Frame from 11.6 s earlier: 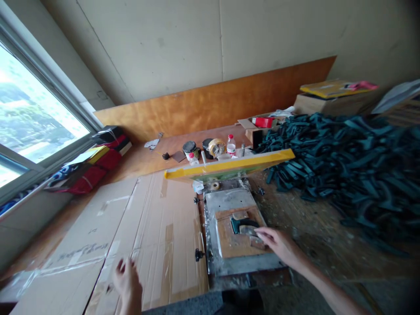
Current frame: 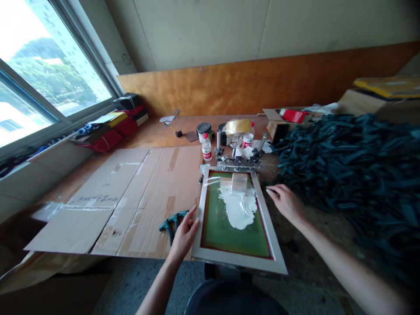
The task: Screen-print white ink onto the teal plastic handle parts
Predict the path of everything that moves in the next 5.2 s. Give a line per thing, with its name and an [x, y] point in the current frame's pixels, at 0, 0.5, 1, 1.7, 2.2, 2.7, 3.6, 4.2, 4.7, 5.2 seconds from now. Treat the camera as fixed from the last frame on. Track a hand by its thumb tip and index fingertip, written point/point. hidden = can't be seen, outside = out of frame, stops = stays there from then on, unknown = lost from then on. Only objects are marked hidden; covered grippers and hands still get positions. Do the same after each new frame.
hinged screen-printing frame with green mesh: [235, 214] [233, 213] [234, 213] [248, 150] [248, 150] [248, 150] [237, 214] [233, 212] [234, 215] [251, 155]
small ink squeegee: [240, 183] [244, 223] [242, 204] hidden hidden hidden [239, 180] [243, 223] [238, 196] hidden
teal plastic handle: hidden hidden hidden [242, 211] [198, 222] [161, 232] stops
teal plastic handle: hidden hidden hidden hidden hidden [296, 180] hidden hidden hidden [244, 212]
left hand: [197, 217]/[197, 209] [200, 221]/[199, 213] [201, 219]/[198, 211] [203, 176]/[208, 175] unknown
right hand: [263, 193]/[262, 188] [250, 217]/[248, 223] [243, 208]/[237, 203] [249, 211]/[253, 214] [283, 190]/[275, 186] [294, 182]/[290, 177] [268, 199]/[264, 199] [253, 220]/[248, 224] [240, 202]/[236, 196] [254, 199]/[259, 202]

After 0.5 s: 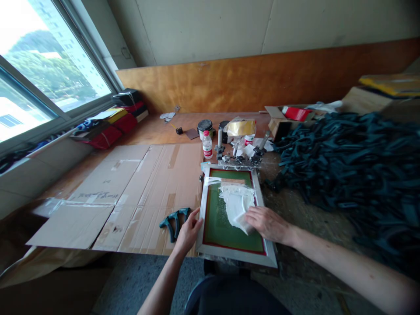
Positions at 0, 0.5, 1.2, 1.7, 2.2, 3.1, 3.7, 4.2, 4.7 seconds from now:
hinged screen-printing frame with green mesh: [234, 211] [234, 211] [251, 148] [251, 148] [251, 148] [237, 213] [233, 210] [234, 213] [253, 153]
small ink squeegee: [245, 222] [243, 203] hidden hidden hidden [240, 179] [243, 221] [239, 194] hidden
teal plastic handle: hidden hidden [242, 209] [198, 220] [161, 229] stops
teal plastic handle: hidden hidden hidden hidden [297, 179] hidden hidden hidden [244, 210]
left hand: [201, 219]/[199, 210] [202, 217]/[198, 209] [204, 174]/[209, 173] unknown
right hand: [251, 216]/[249, 221] [244, 206]/[238, 202] [250, 209]/[253, 213] [285, 188]/[276, 185] [295, 181]/[292, 176] [268, 198]/[265, 198] [253, 218]/[248, 222] [241, 201]/[237, 195] [255, 197]/[260, 200]

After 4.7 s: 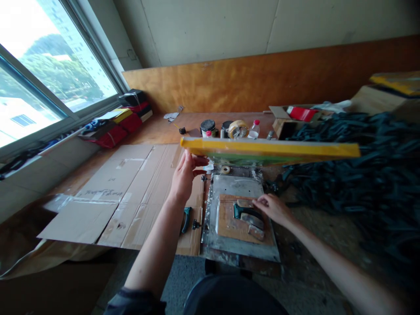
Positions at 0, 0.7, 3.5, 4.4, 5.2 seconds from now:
hinged screen-printing frame with green mesh: [256, 153] [264, 149] [264, 158] [236, 213] [236, 214]
small ink squeegee: hidden hidden hidden [240, 189] [242, 221]
teal plastic handle: [246, 211] [155, 235] [156, 147] stops
teal plastic handle: hidden [295, 200] [238, 210] hidden hidden
left hand: [188, 149]/[200, 154] [162, 229]/[170, 235] [185, 141]/[196, 145] [204, 212]/[202, 203] [204, 211]/[203, 206]
right hand: [257, 198]/[262, 201] [288, 196]/[288, 199] [252, 215]/[236, 209] [243, 193]/[243, 189] [251, 219]/[243, 221]

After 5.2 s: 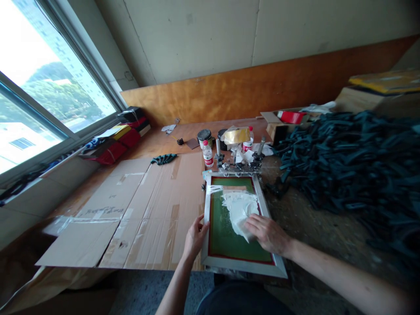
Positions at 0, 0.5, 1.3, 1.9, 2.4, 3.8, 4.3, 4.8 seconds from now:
hinged screen-printing frame with green mesh: [238, 221] [246, 202] [249, 154] [249, 154] [249, 164] [240, 221] [246, 155] [246, 154]
small ink squeegee: [245, 227] [240, 170] [240, 170] [240, 170] [240, 170] [239, 188] hidden hidden
teal plastic handle: hidden hidden [189, 215] [188, 226] stops
teal plastic handle: hidden hidden hidden [297, 211] [246, 217] hidden [246, 217] [181, 224]
teal plastic handle: hidden hidden hidden hidden [301, 225] [301, 225] [301, 225] [287, 219]
left hand: [206, 221]/[205, 216] [190, 190]/[200, 192] [203, 219]/[201, 225] [188, 192]/[190, 197] [187, 167]/[197, 176] [204, 217]/[202, 210] [188, 165]/[199, 166] [188, 224]/[193, 233]
right hand: [252, 225]/[245, 228] [265, 172]/[265, 168] [300, 197]/[291, 196] [291, 210]/[284, 205] [258, 225]/[248, 216] [240, 191]/[235, 178] [253, 213]/[258, 216] [284, 220]/[274, 221]

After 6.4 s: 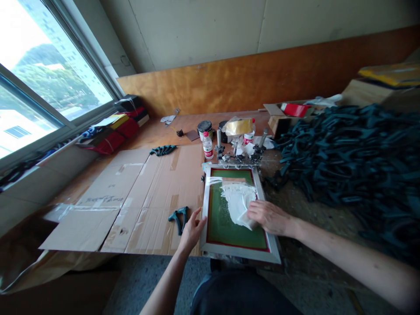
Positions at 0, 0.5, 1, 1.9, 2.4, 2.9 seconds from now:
hinged screen-printing frame with green mesh: [236, 209] [237, 210] [250, 149] [246, 147] [246, 147] [243, 205]
small ink squeegee: [248, 216] [241, 193] hidden hidden hidden [240, 170]
teal plastic handle: hidden hidden [245, 209] [173, 223] [176, 229] [176, 229]
teal plastic handle: hidden hidden hidden [306, 189] [256, 198] hidden
left hand: [204, 217]/[202, 211] [204, 215]/[199, 207] [184, 153]/[197, 156] [175, 221]/[175, 231] [181, 180]/[185, 183] [193, 196]/[200, 197]
right hand: [254, 215]/[251, 219] [244, 200]/[237, 192] [255, 200]/[260, 202] [300, 186]/[304, 186] [275, 205]/[260, 194] [271, 194]/[264, 190]

